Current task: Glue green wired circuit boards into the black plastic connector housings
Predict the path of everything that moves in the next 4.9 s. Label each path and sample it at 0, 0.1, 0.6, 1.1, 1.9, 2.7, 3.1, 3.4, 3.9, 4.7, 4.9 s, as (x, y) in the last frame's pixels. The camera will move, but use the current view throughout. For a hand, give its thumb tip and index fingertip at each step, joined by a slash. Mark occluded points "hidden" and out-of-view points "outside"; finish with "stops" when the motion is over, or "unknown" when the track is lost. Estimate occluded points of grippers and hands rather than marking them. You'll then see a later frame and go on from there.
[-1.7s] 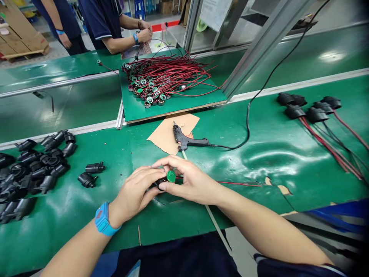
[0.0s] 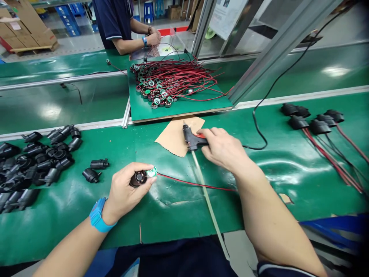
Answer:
black hot glue gun: (192, 139) (202, 131) (212, 153) (192, 168) (185, 186) (194, 139) (195, 135) stops
black plastic connector housing: (138, 178) (134, 176) (130, 171) (132, 173) (129, 169) (131, 174) (139, 179) (146, 175) (156, 172) (155, 175) (155, 176)
green circuit board with red wires: (151, 172) (148, 169) (143, 162) (146, 163) (144, 162) (147, 167) (154, 169) (159, 168) (160, 169) (157, 173) (156, 175)
left hand: (153, 176)/(151, 169) (149, 174)/(149, 166) (143, 168)/(142, 159) (144, 169)/(143, 159) (144, 168)/(143, 158) (147, 172)/(145, 163) (154, 176)/(149, 157) (158, 179)/(154, 157) (160, 181)/(162, 163) (161, 181)/(166, 167) (160, 183)/(167, 166)
right hand: (205, 144)/(199, 133) (213, 138)/(208, 127) (202, 165)/(200, 165) (185, 178)/(193, 182) (183, 183)/(183, 179) (203, 142)/(197, 134) (164, 175)/(160, 171) (162, 177)/(163, 173) (175, 169)/(166, 170) (174, 173)/(162, 173) (171, 178)/(162, 176)

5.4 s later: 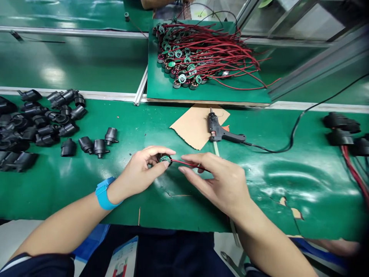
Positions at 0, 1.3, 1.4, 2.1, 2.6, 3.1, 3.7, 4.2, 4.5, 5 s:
black plastic connector housing: (163, 161) (163, 158) (165, 158) (351, 157) (335, 137) stops
green circuit board with red wires: (165, 159) (166, 159) (167, 159) outside hidden hidden hidden hidden hidden hidden
black plastic connector housing: (111, 135) (111, 135) (111, 135) (134, 141) (148, 144) (143, 144) (147, 147) (164, 171) (164, 175) (155, 172)
green circuit board with red wires: hidden hidden hidden hidden hidden hidden (211, 79) (232, 176) (197, 181) (206, 170)
left hand: (169, 162)/(174, 154) (168, 158)/(157, 139) (170, 158)/(156, 138) unknown
right hand: (182, 167)/(178, 161) (179, 172)/(178, 171) (177, 171)/(179, 163) (349, 164)/outside (292, 110)/(288, 110) (214, 82)/(215, 75) (203, 81)/(210, 82) (242, 176)/(231, 165) (199, 183)/(190, 177) (185, 176)/(184, 175)

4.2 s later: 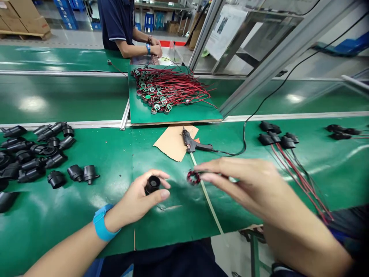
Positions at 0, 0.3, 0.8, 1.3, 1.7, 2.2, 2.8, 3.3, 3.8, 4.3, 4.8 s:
black hot glue gun: (190, 142) (190, 142) (190, 142) (190, 142) (190, 142) (190, 142) (190, 142) (190, 142) (190, 142) (189, 142) (201, 147)
black plastic connector housing: (152, 185) (154, 189) (148, 186) (153, 183) (157, 189) (168, 195) (157, 185) (150, 188) (153, 194) (146, 186) (138, 176)
green circuit board with red wires: (196, 177) (176, 187) (182, 177) (173, 177) (178, 187) (174, 182) (168, 175) (163, 181) (167, 186) (159, 181) (151, 171)
left hand: (169, 190)/(168, 179) (177, 201)/(169, 187) (170, 199)/(165, 182) (164, 189)/(157, 177) (171, 203)/(170, 184) (167, 203)/(172, 188) (167, 196)/(161, 172) (165, 194)/(157, 180) (168, 198)/(160, 188) (159, 187)/(157, 176) (152, 178)/(149, 168)
right hand: (201, 176)/(194, 170) (178, 188)/(171, 184) (168, 185)/(167, 184) (173, 179)/(173, 176) (175, 187)/(173, 184) (177, 186)/(169, 180) (178, 178)/(173, 174) (174, 194)/(165, 185) (162, 216)/(154, 193) (204, 152)/(196, 140) (200, 156)/(197, 163)

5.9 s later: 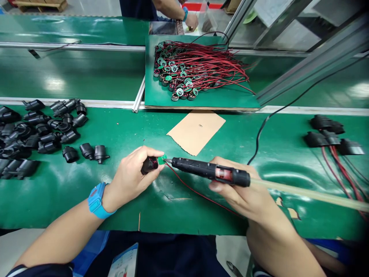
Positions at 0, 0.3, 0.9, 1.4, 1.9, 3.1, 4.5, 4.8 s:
black hot glue gun: (210, 171) (217, 140) (205, 127) stops
black plastic connector housing: (149, 164) (147, 167) (149, 170) (163, 168) (163, 170) (164, 166) (316, 143) (315, 143)
green circuit board with red wires: (162, 159) (162, 162) (166, 164) (176, 160) (169, 168) (169, 164) hidden hidden
black plastic connector housing: (100, 153) (100, 153) (100, 153) (100, 153) (100, 153) (100, 153) hidden (116, 152)
left hand: (161, 165)/(162, 155) (162, 167)/(162, 158) (166, 170)/(164, 160) (170, 176)/(170, 147) (173, 176)/(178, 163) (170, 171)/(164, 147) (117, 153)/(107, 157) (123, 152)/(124, 142)
right hand: (204, 182)/(216, 186) (216, 150)/(221, 151) (206, 145)/(200, 139) (187, 164)/(183, 163) (187, 177)/(174, 171) (174, 174)/(173, 163) (307, 131)/(314, 133) (218, 104)/(214, 103)

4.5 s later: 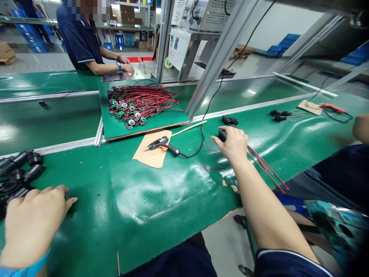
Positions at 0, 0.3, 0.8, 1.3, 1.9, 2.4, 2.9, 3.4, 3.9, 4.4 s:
black plastic connector housing: hidden (80, 192) (97, 185) (109, 203) (115, 208) (121, 201) (130, 198) (125, 199) (128, 194) (121, 194)
green circuit board with red wires: hidden hidden (143, 116) (132, 181) (133, 205) (147, 189) (147, 190) (148, 190) (143, 183) (147, 190)
left hand: (80, 193)/(69, 202) (87, 189)/(87, 179) (100, 177)/(99, 160) (132, 198)/(132, 174) (143, 214)/(142, 202) (135, 203)/(133, 184) (141, 206)/(138, 194) (144, 207)/(140, 193) (142, 199)/(140, 187) (136, 200)/(144, 189)
right hand: (210, 131)/(215, 131) (159, 126)/(157, 125) (143, 119)/(141, 118) (131, 175)/(135, 176) (144, 205)/(136, 207) (154, 189)/(147, 180) unknown

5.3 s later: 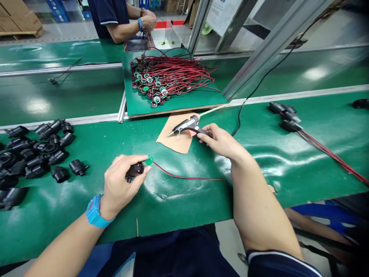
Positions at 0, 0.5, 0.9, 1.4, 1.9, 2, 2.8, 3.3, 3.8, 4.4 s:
black hot glue gun: (187, 125) (188, 135) (185, 152) (182, 149) (172, 156) (179, 142) (191, 127) stops
black plastic connector housing: (135, 171) (131, 166) (130, 165) (131, 166) (132, 168) (127, 166) hidden hidden (150, 168) (150, 168)
green circuit board with red wires: (149, 161) (145, 157) (144, 156) (144, 157) (146, 159) (142, 156) hidden hidden (164, 161) (153, 166)
left hand: (148, 167)/(146, 159) (143, 162)/(142, 155) stops
right hand: (196, 134)/(199, 133) (185, 150)/(183, 147) (180, 161)/(187, 168) (179, 158)/(190, 166) (170, 161)/(177, 160) (177, 150)/(181, 148) (157, 173)/(152, 164) unknown

